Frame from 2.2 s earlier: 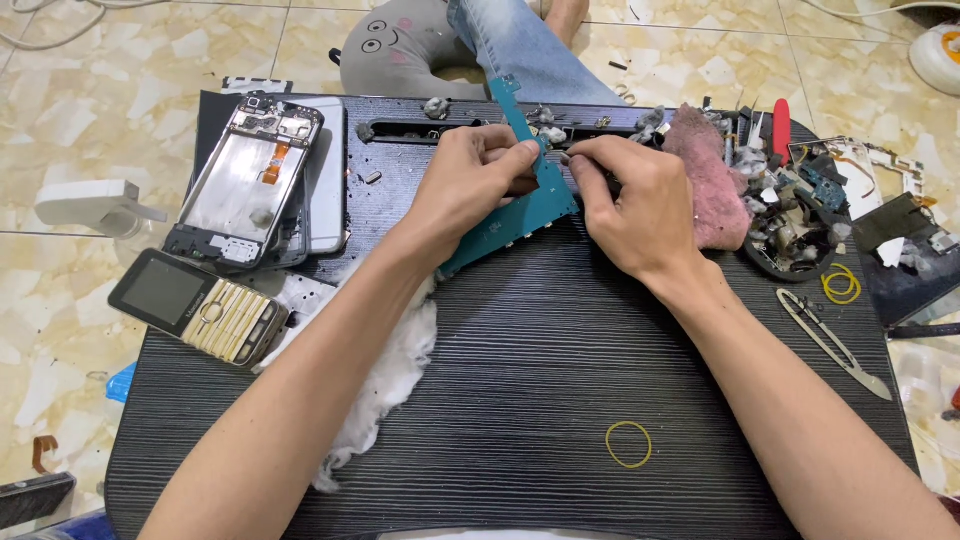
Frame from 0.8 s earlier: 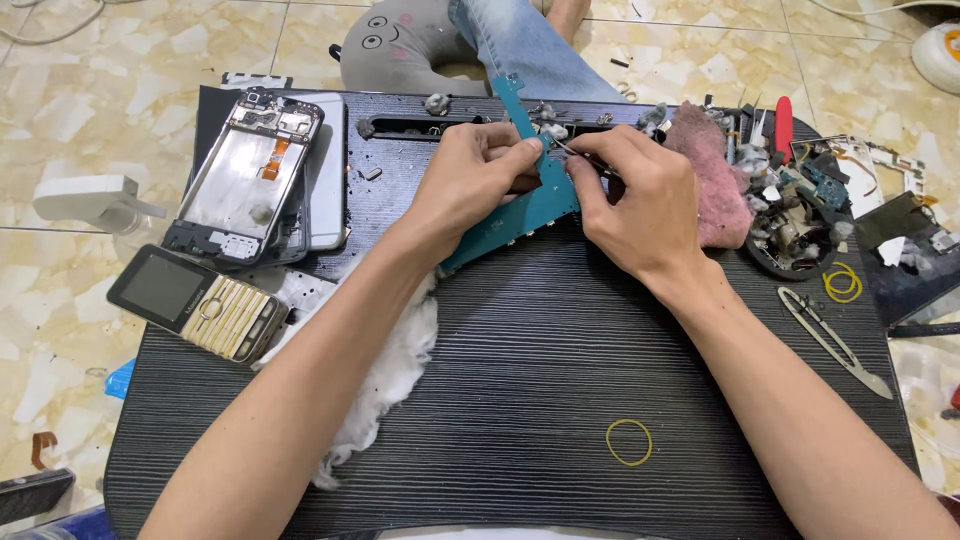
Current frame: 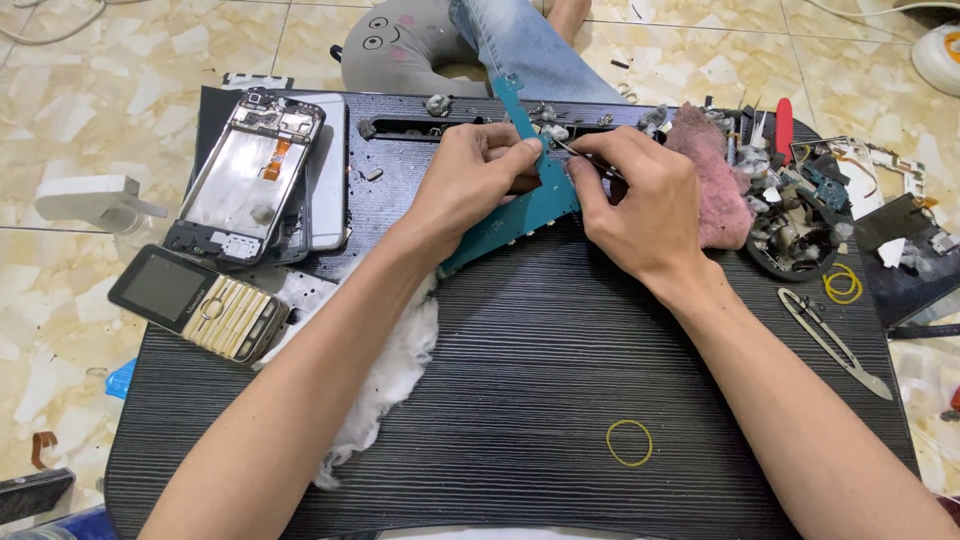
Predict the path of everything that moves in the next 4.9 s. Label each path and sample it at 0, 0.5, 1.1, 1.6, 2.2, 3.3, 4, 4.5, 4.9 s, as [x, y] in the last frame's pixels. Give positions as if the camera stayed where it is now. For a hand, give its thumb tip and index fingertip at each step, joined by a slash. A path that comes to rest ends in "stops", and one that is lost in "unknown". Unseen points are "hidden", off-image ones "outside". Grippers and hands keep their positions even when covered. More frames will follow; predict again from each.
teal L-shaped circuit board: [528, 208] [530, 218] [537, 228] stops
left hand: [538, 144]/[543, 166] [537, 153]/[538, 147] [549, 156]/[538, 134] [559, 154]/[557, 121] [562, 154]/[559, 123] [558, 158]/[561, 128] [555, 155]/[560, 127] [556, 155]/[558, 123] [552, 151]/[554, 120]

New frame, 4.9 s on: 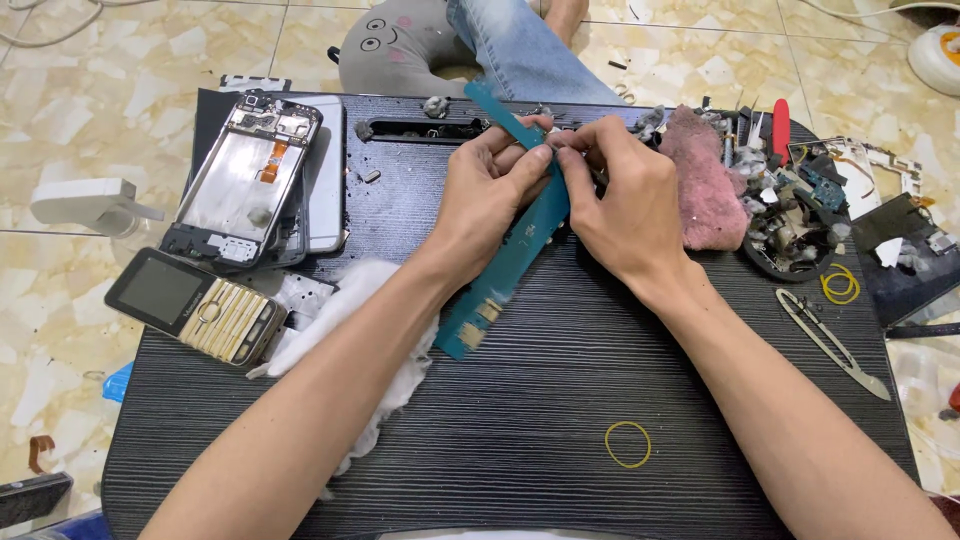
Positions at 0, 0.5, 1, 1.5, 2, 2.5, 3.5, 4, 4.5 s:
left hand: [549, 152]/[550, 121] [548, 151]/[550, 117] [546, 157]/[550, 113] [550, 151]/[555, 109] [541, 161]/[547, 119] [539, 153]/[545, 117] [550, 168]/[567, 145] [549, 176]/[567, 150] [555, 173]/[573, 144]
right hand: [565, 143]/[567, 146] [568, 144]/[566, 142] [559, 148]/[564, 146] [565, 147]/[571, 151] [567, 148]/[574, 156] [563, 136]/[561, 132] [575, 144]/[563, 141] [577, 141]/[570, 145] [585, 140]/[578, 154]

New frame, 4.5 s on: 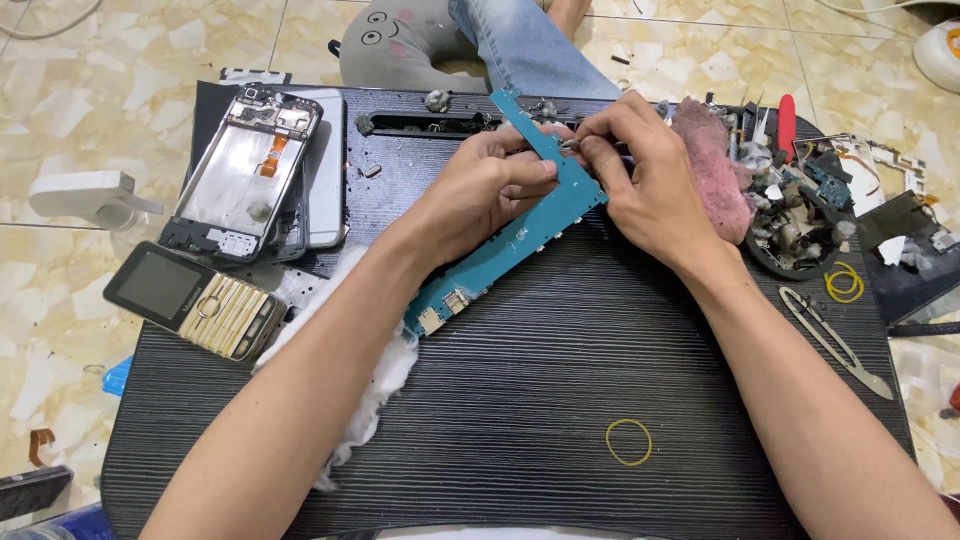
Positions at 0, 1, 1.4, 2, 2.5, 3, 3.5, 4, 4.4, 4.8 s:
left hand: [559, 168]/[577, 139] [554, 165]/[572, 128] [558, 165]/[570, 130] [552, 156]/[563, 125] [548, 156]/[567, 125] stops
right hand: [589, 135]/[582, 149] [588, 134]/[578, 140] [581, 138]/[574, 142] [590, 133]/[580, 133] [576, 141]/[570, 135] [577, 139]/[572, 131] [578, 137]/[573, 130] [589, 138]/[582, 145] [594, 133]/[589, 142] [586, 138]/[576, 136]

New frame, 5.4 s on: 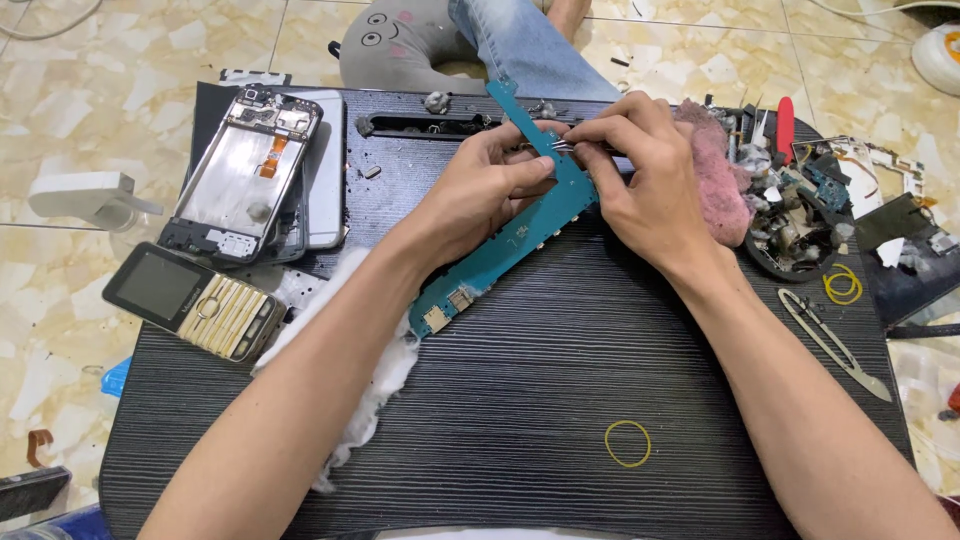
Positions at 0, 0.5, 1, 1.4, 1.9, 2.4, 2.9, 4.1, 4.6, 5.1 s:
left hand: [555, 161]/[571, 130] [557, 161]/[574, 130] [550, 155]/[565, 128] [548, 149]/[561, 119] [543, 147]/[561, 119] [548, 154]/[562, 121] [547, 156]/[563, 123] [551, 156]/[566, 128] [548, 144]/[559, 140] [531, 149]/[538, 154]
right hand: [578, 142]/[566, 139] [586, 140]/[577, 146] [595, 135]/[586, 138] [572, 146]/[580, 139] [578, 141]/[573, 130] [573, 138]/[563, 120] [573, 139]/[560, 122] [590, 134]/[579, 127] [592, 128]/[590, 123] [584, 141]/[590, 137]

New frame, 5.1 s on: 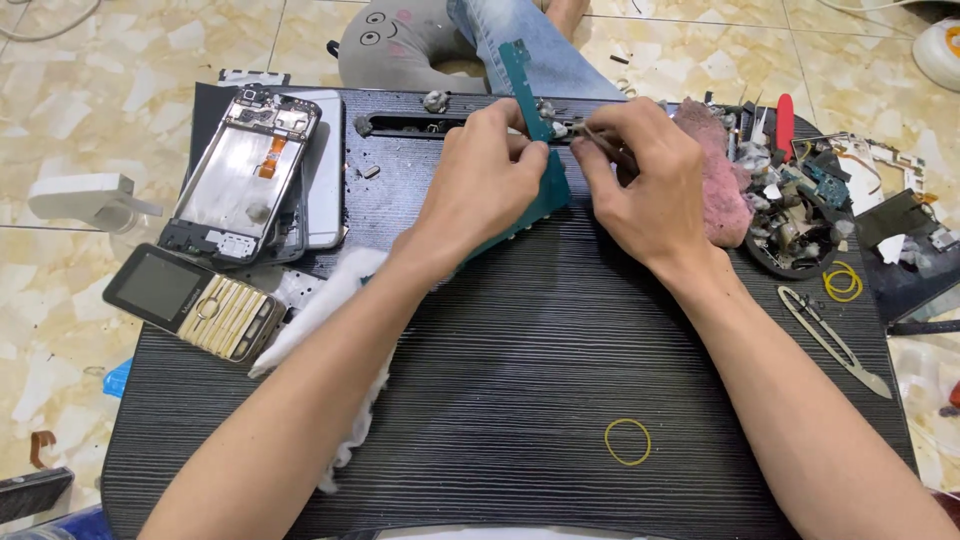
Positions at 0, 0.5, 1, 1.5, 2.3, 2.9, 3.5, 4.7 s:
teal L-shaped circuit board: [533, 207] [526, 201] [538, 155] [541, 155] [519, 213] [507, 228] stops
metal tweezers: [603, 144] [600, 147] [600, 152] [611, 131] [625, 128] [630, 104] [627, 107] [616, 121]
left hand: [530, 146]/[536, 151] [533, 143]/[544, 134] [534, 132]/[524, 113] [537, 163]/[530, 121] [536, 183]/[553, 144] [535, 203]/[523, 176] [533, 206]/[527, 181] [526, 211]/[522, 185]
right hand: [583, 137]/[588, 133] [578, 139]/[572, 124] [572, 140]/[568, 124] [598, 118]/[588, 119] [607, 135]/[579, 140] [586, 135]/[574, 151] [580, 133]/[579, 163] [576, 147]/[577, 172]

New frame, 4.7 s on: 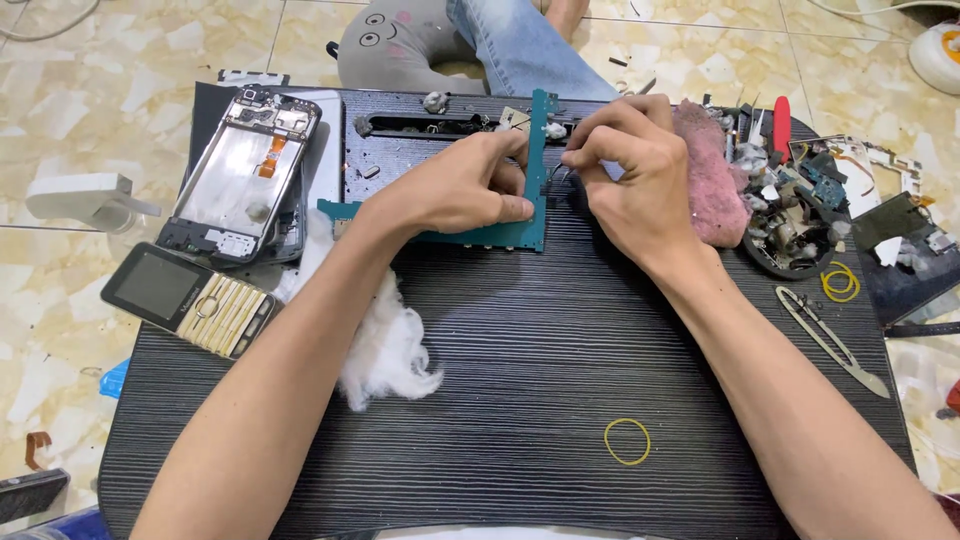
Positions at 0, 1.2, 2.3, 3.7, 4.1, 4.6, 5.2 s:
teal L-shaped circuit board: [504, 234] [503, 208] [517, 185] [518, 205] [524, 179] [513, 153] [467, 149]
metal tweezers: [615, 121] [610, 134] [596, 160] [592, 169] [588, 168] [595, 168] [491, 270]
left hand: [525, 211]/[521, 185] [534, 175]/[520, 158] [541, 216]/[512, 143] [550, 165]/[512, 164] [560, 207]/[513, 157] [541, 183]/[506, 115] [498, 107]/[498, 91]
right hand: [574, 148]/[576, 172] [600, 155]/[594, 164] [566, 156]/[556, 159] [551, 171]/[548, 158] [559, 168]/[556, 157] [569, 160]/[556, 161] [451, 290]/[441, 232]

